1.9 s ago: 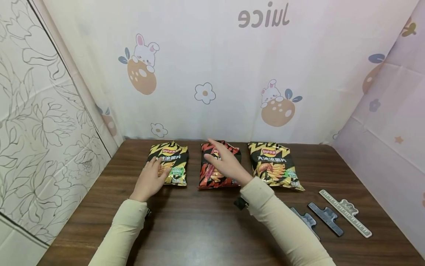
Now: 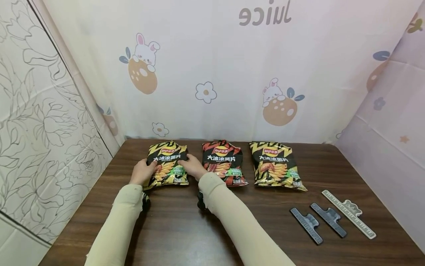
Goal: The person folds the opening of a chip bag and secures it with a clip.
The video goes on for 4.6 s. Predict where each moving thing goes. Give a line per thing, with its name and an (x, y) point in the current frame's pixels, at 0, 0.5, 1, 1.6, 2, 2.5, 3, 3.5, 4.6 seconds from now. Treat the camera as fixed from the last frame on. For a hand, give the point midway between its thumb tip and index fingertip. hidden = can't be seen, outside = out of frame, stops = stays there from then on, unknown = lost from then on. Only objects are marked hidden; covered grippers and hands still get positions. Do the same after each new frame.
yellow and black chip bag: (167, 164) (169, 165) (169, 166) (171, 168) (173, 171) (175, 173) (182, 177) (193, 179) (216, 180)
left hand: (157, 161) (157, 159) (154, 161) (154, 162) (156, 163) (158, 164) (166, 168) (177, 171) (200, 174)
right hand: (189, 157) (194, 155) (194, 156) (197, 159) (201, 161) (203, 163) (211, 166) (221, 170) (245, 174)

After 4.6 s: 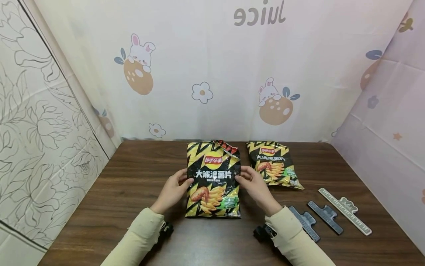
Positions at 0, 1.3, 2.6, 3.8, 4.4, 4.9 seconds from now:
yellow and black chip bag: (213, 180) (228, 181) stops
left hand: (197, 174) (212, 176) (210, 177) (203, 158) (218, 143) (229, 136)
right hand: (243, 173) (259, 173) (258, 161) stops

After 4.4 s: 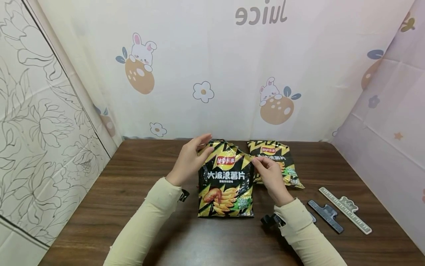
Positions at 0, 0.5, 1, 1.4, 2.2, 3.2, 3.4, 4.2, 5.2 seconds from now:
left hand: (219, 142) (230, 136) (236, 142) (237, 145) (237, 145) (235, 146) (235, 147) (240, 149) (238, 152)

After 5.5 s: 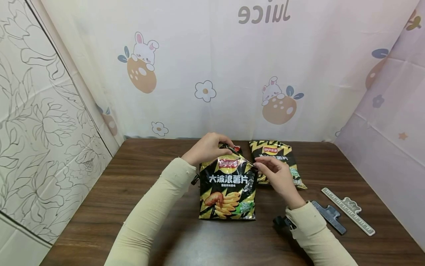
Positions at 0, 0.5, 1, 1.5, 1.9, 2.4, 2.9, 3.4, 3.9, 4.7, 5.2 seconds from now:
right hand: (264, 162) (260, 166) (257, 167) (257, 167) (259, 169) (261, 172) (262, 172) (284, 171) (314, 180) (324, 198) (318, 204)

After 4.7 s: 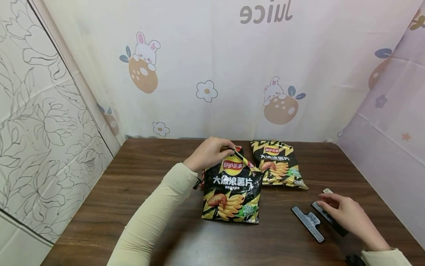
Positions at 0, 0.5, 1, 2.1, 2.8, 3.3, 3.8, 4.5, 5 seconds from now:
dark gray bag clip: (309, 223) (309, 223) (309, 223) (308, 223) (307, 220) (303, 212) (300, 196) (292, 177) (283, 167)
right hand: (326, 199) (320, 205) (317, 212) (315, 217) (314, 211) (311, 201) (310, 186) (303, 169) (294, 160)

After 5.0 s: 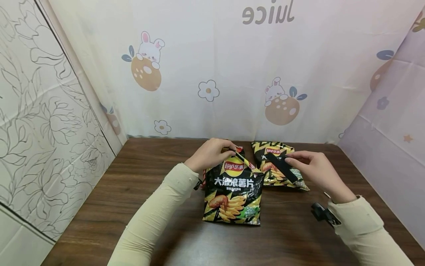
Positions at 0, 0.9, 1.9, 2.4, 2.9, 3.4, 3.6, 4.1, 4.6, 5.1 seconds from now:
dark gray bag clip: (282, 166) (262, 157) (256, 158) (254, 157) (253, 159) (251, 161) stops
left hand: (243, 153) (241, 151) (242, 151) (242, 151) (243, 152) (243, 152) (243, 152) (243, 150) (238, 146) (224, 142)
right hand: (294, 159) (273, 149) (267, 153) (265, 153) (263, 155) (262, 157) stops

